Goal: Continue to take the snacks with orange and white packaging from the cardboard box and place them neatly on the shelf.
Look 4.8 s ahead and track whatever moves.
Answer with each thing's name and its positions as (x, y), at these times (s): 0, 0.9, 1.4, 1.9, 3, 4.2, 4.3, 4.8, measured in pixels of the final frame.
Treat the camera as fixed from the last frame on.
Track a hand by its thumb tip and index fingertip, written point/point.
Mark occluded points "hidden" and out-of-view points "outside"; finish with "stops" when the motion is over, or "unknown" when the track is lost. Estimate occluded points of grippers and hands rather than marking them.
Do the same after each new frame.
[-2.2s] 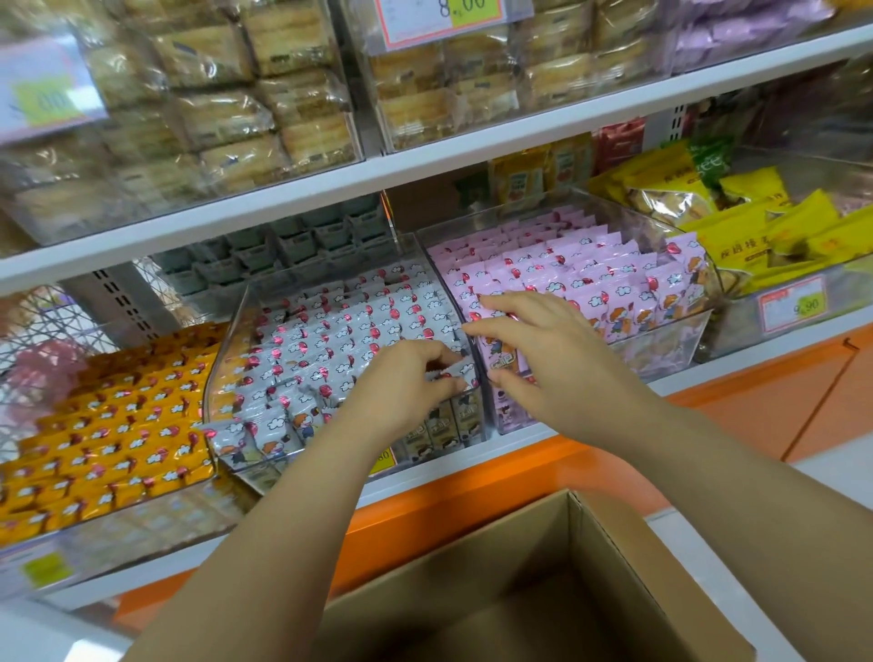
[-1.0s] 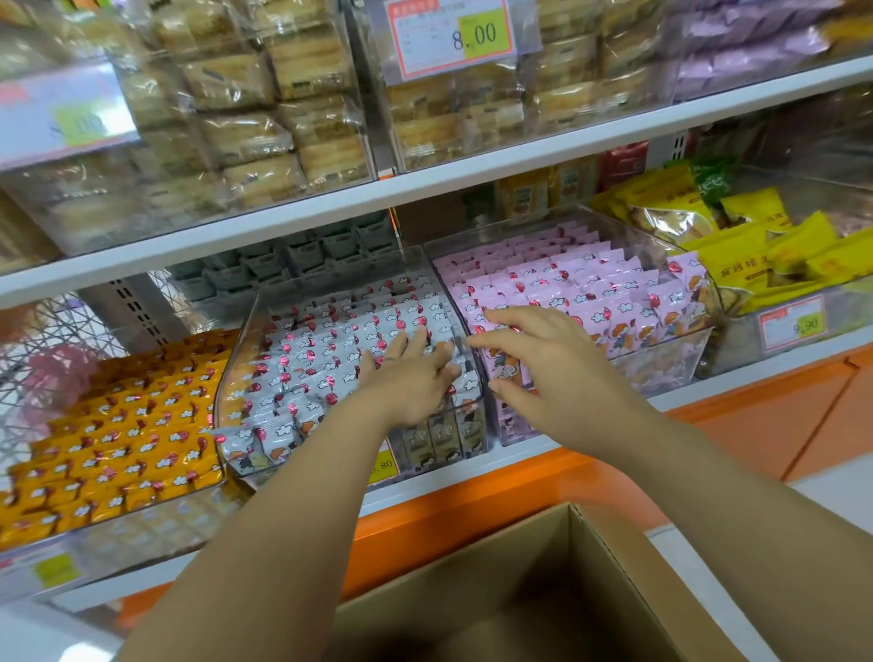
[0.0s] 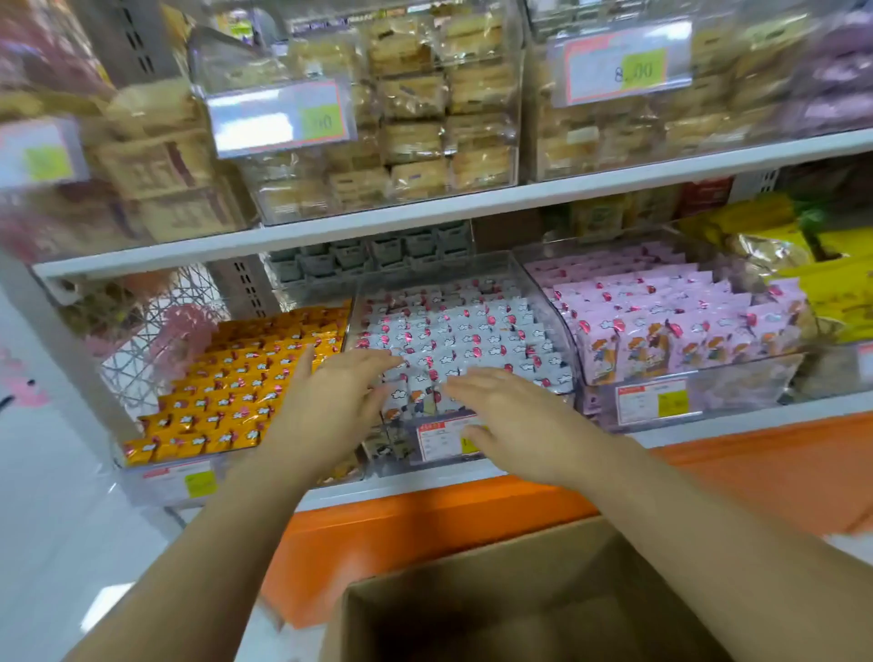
grey-white snack packet: (375, 405) (375, 405) (383, 415) (350, 411) (356, 428) (367, 419) (367, 419) hidden
left hand: (391, 376)/(403, 348) (375, 422)/(398, 381) (383, 407)/(403, 366) (346, 404)/(354, 370) (341, 408)/(355, 384) (338, 394)/(354, 394) (337, 395)/(350, 389) (456, 363)/(442, 337)
right hand: (458, 418)/(433, 373) (410, 415)/(398, 376) (404, 420)/(398, 394) (345, 419)/(346, 383) (361, 421)/(363, 425) (377, 394)/(389, 346) (380, 382)/(392, 334) (462, 368)/(470, 333)

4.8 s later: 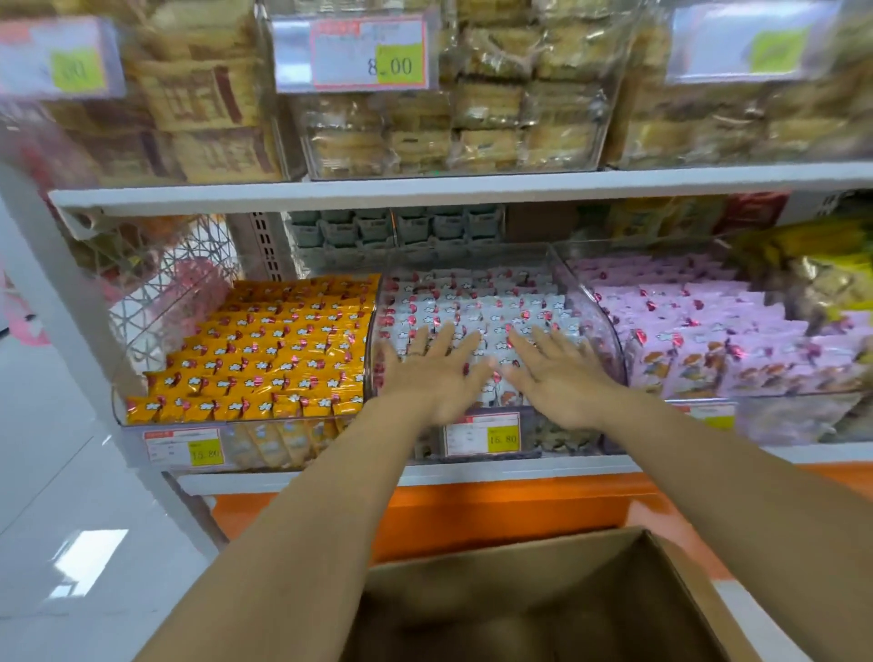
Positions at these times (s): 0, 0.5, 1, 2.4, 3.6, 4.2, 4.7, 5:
left hand: (492, 357)/(476, 327) (485, 338)/(473, 308) (468, 310)/(464, 296) (746, 380)/(706, 356) (594, 289)/(582, 262) (594, 289)/(583, 261) (622, 271)/(609, 275) (750, 287)/(714, 269)
right hand: (497, 362)/(506, 326) (490, 323)/(502, 295) (477, 299)/(497, 282) (845, 369)/(727, 343) (597, 306)/(580, 280) (590, 309)/(570, 279) (757, 268)/(726, 263) (823, 304)/(789, 297)

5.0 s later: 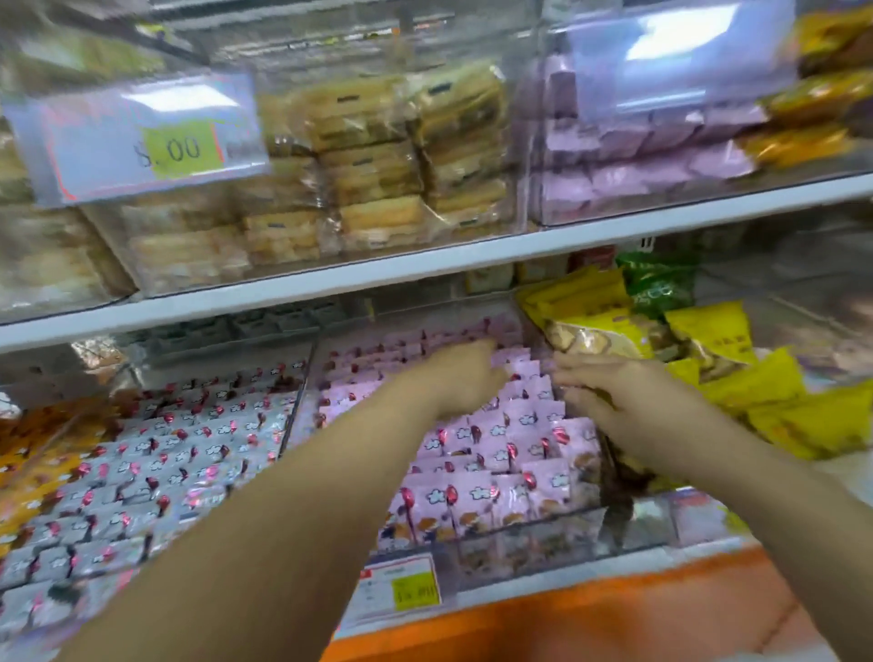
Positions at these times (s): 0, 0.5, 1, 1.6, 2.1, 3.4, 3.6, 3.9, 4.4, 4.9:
pink snack packet: (578, 448) (578, 448) (578, 448) (578, 448) (582, 489) (584, 504) (594, 508) hidden hidden hidden
left hand: (508, 364)/(488, 338) (544, 391)/(526, 362) (539, 390)/(519, 357) (581, 472)/(562, 407) (608, 497)/(570, 440) (580, 479)/(574, 465) (545, 442)/(551, 427) (449, 462)/(452, 421) (455, 486)/(457, 419) (394, 466)/(403, 415)
right hand: (564, 388)/(541, 376) (560, 386)/(536, 368) (560, 386)/(537, 368) (566, 388)/(543, 368) (563, 388)/(543, 373) (570, 386)/(556, 384) (559, 394)/(528, 379) (466, 457)/(456, 410) (461, 483)/(454, 403) (432, 443)/(444, 383)

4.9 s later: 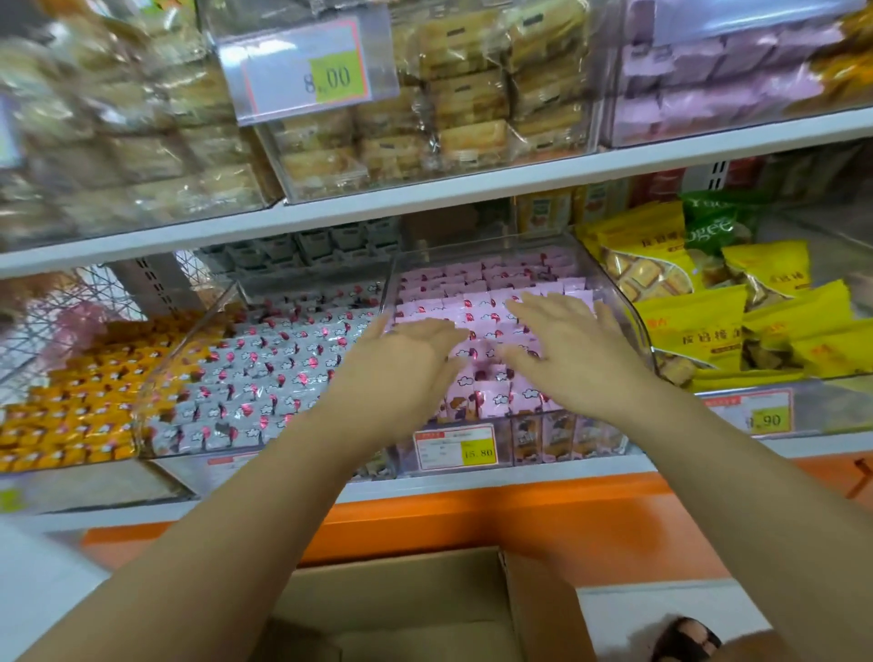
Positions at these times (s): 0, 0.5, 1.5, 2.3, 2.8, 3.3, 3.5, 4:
pink snack packet: (403, 387) (403, 387) (403, 387) (391, 406) (392, 416) (393, 415) (395, 409) (392, 408)
left hand: (463, 353)/(469, 320) (430, 370)/(439, 341) (431, 367)/(432, 334) (408, 399)/(416, 355) (405, 408)/(412, 365) (404, 392)/(414, 368) (403, 389)/(410, 362) (395, 390)/(395, 382)
right hand: (494, 340)/(504, 297) (468, 355)/(489, 304) (473, 338)/(483, 297) (421, 395)/(422, 371) (424, 404)/(431, 374) (421, 407)/(424, 379) (415, 401)/(419, 394) (406, 405)/(410, 393)

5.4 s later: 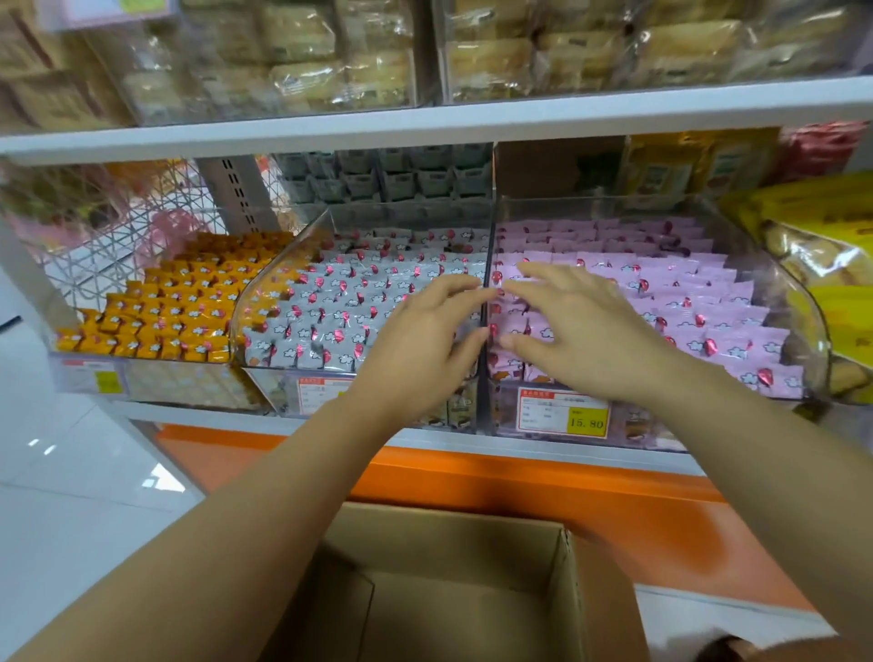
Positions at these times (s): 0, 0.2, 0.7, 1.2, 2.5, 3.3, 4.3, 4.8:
left hand: (487, 322)/(496, 284) (486, 319)/(493, 269) (494, 271)/(492, 240) (491, 276)/(499, 246) (615, 343)/(615, 292) (619, 345)/(609, 325) (616, 305)/(599, 266) (612, 294)/(605, 266)
right hand: (497, 330)/(499, 283) (491, 322)/(503, 281) (499, 298)/(520, 259) (510, 266)/(529, 227) (631, 341)/(630, 285) (632, 359)/(624, 345) (634, 315)/(641, 267) (643, 275)/(632, 281)

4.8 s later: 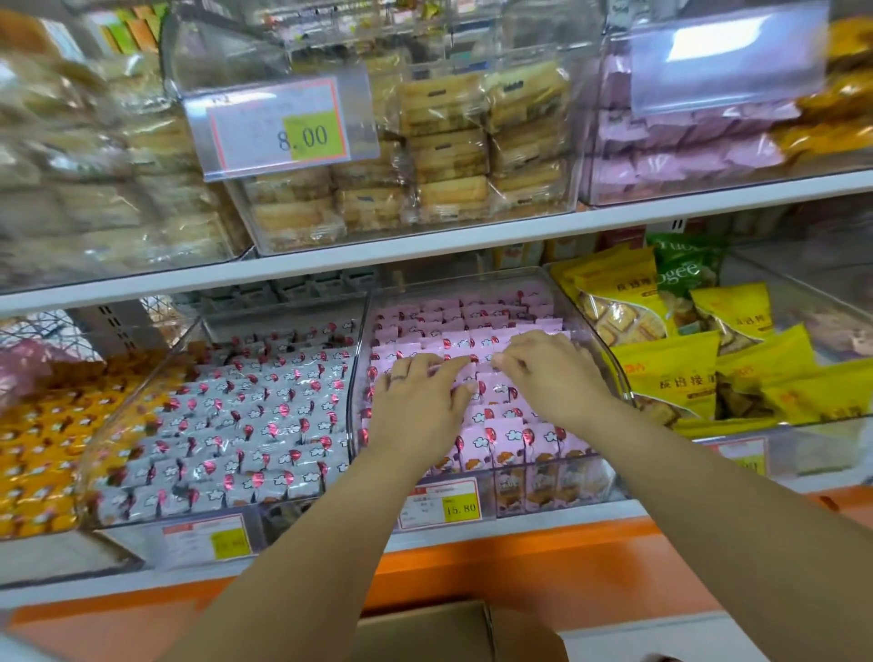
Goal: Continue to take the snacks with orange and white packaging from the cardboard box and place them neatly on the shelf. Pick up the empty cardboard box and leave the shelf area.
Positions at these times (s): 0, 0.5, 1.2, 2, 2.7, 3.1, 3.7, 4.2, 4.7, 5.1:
open brown cardboard box: (443, 637) (443, 637) (443, 637) (443, 637) (443, 637) (443, 637) (443, 637) outside outside outside
left hand: (469, 376)/(464, 346) (452, 386)/(453, 346) (245, 459)/(256, 420) (196, 438)/(222, 399) (119, 522)/(147, 479) outside/(12, 508) (23, 645)/(22, 585) outside outside outside
right hand: (493, 354)/(490, 356) (472, 373)/(486, 343) (271, 440)/(319, 423) (209, 408)/(262, 364) (159, 551)/(179, 477) outside/(8, 501) outside/(22, 592) outside outside outside

